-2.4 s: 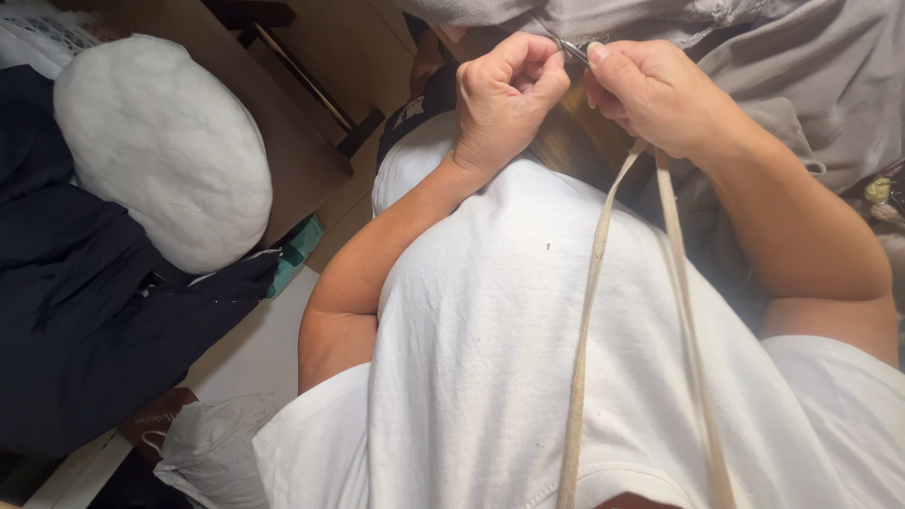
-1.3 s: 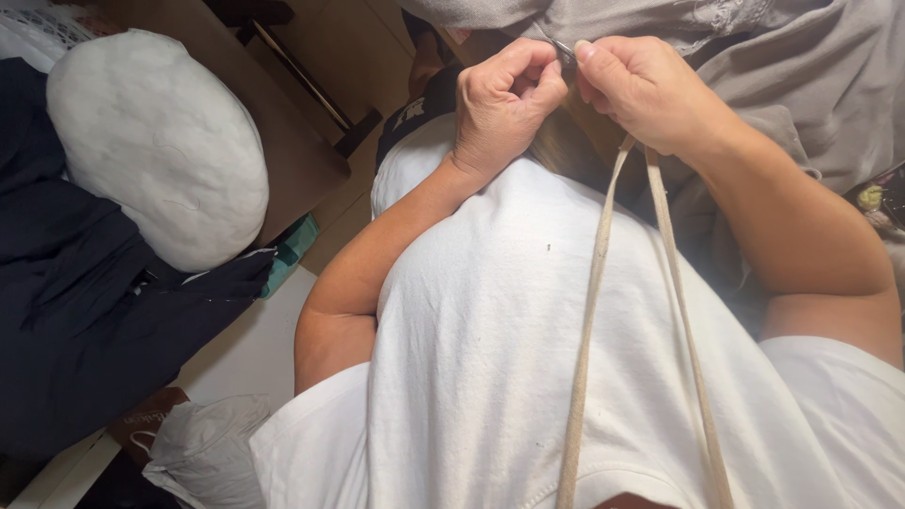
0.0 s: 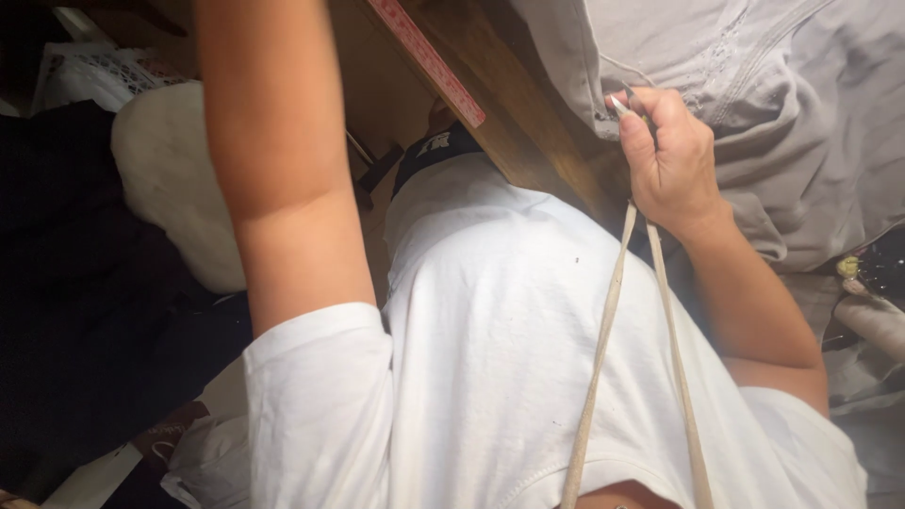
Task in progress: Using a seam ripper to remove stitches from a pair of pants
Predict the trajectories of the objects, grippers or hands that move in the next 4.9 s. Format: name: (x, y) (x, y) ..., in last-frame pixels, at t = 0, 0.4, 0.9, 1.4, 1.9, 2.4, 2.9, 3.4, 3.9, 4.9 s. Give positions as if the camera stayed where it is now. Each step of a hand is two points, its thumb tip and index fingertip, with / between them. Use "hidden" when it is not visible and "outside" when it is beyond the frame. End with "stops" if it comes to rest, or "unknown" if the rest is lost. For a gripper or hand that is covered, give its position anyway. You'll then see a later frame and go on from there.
grey pants: (742, 92) (734, 123) (731, 168) (761, 165) (771, 164) (777, 164) (754, 168) (764, 171) (764, 167) (758, 161)
yellow-green thread snips: (629, 109) (623, 120) (622, 181) (627, 114) (646, 97) (644, 99) (606, 144) (611, 145) (600, 128) (622, 113)
right hand: (630, 117)/(622, 97) (629, 120)/(623, 115) (598, 173)/(609, 165) (586, 102)/(598, 94) (617, 80)/(637, 111) (622, 84)/(637, 101) (621, 125)/(586, 159) (630, 116)/(591, 155) (614, 110)/(597, 159) (634, 111)/(615, 132)

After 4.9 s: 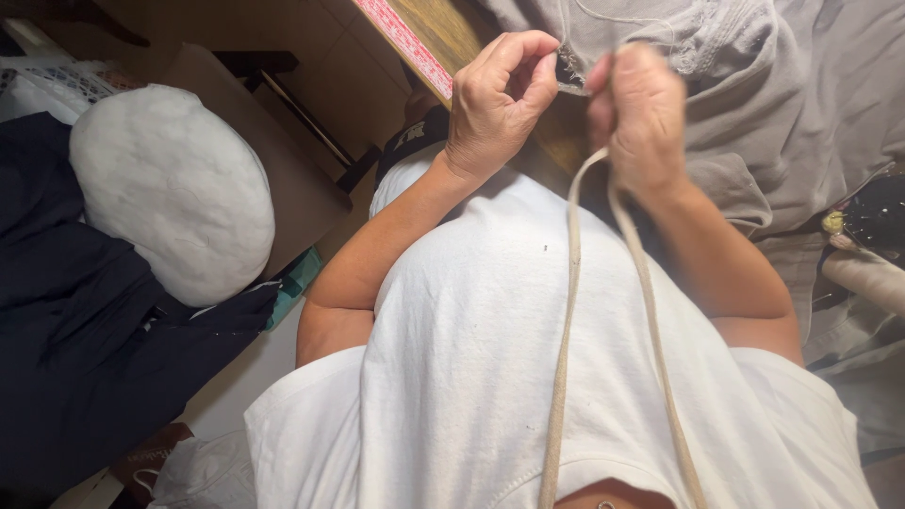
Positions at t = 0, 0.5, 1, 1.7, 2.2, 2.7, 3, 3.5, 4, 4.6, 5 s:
yellow-green thread snips: (599, 59) (611, 50) (610, 101) (581, 77) (579, 83) (575, 73) (574, 74) (572, 76) (569, 82) (575, 78) (568, 72)
right hand: (612, 53)/(593, 80) (593, 37)/(589, 36) (628, 49)/(575, 97) (596, 51)/(570, 105) (586, 51)/(574, 107) (585, 43)/(569, 99) (582, 44)/(571, 101) (579, 44)/(570, 100) (572, 43)/(561, 99) (580, 35)/(566, 94) (574, 36)/(568, 94)

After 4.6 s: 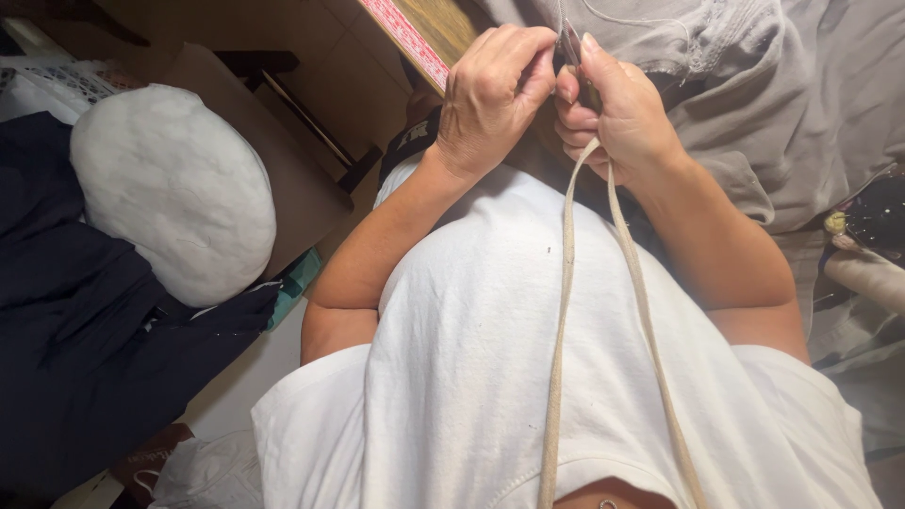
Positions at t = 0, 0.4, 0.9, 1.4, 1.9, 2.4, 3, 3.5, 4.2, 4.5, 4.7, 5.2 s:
yellow-green thread snips: (581, 79) (574, 74) (574, 76) (605, 59) (617, 47) (604, 61) (586, 80) (580, 74) (571, 63) (636, 59) (598, 53) (641, 43)
left hand: (546, 53)/(548, 52) (545, 54)/(553, 47) (543, 54)/(551, 49) (542, 52)/(548, 50) (547, 57)/(534, 49) (557, 42)/(559, 33) (556, 40)/(557, 36) (552, 44)/(554, 41) (542, 48)/(546, 49) (544, 41)/(543, 35) (540, 33)/(543, 33) (534, 31)/(543, 25)
right hand: (587, 36)/(572, 95) (581, 38)/(574, 96) (579, 38)/(570, 96) (566, 49)/(577, 33) (590, 36)/(595, 37) (639, 49)/(593, 66) (598, 36)/(565, 91) (585, 38)/(577, 95) (578, 38)/(580, 98) (582, 48)/(595, 48) (561, 33)/(568, 30) (600, 29)/(590, 40)

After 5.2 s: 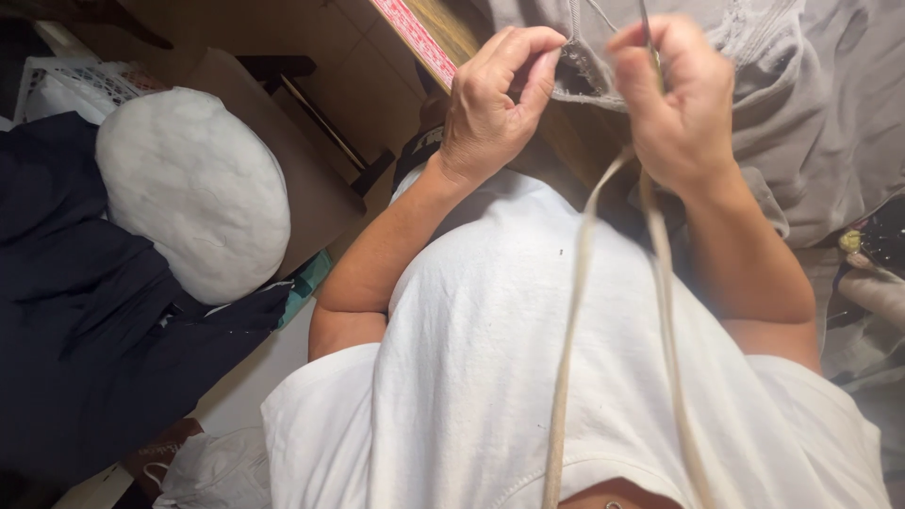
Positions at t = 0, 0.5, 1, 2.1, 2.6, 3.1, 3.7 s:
yellow-green thread snips: (656, 64) (596, 93) (590, 80) (581, 78) (589, 86) (591, 89) hidden
left hand: (552, 51)/(561, 45) (557, 48)/(564, 44) (560, 50)/(569, 42) (556, 54)/(565, 47) (554, 53)/(565, 48) (554, 56)/(565, 50) (543, 57)/(542, 54)
right hand: (617, 50)/(606, 59) (610, 54)/(574, 105) (606, 55)/(580, 104) (592, 48)/(579, 99) (594, 43)/(583, 101) (597, 48)/(584, 104) (558, 202)/(590, 176)

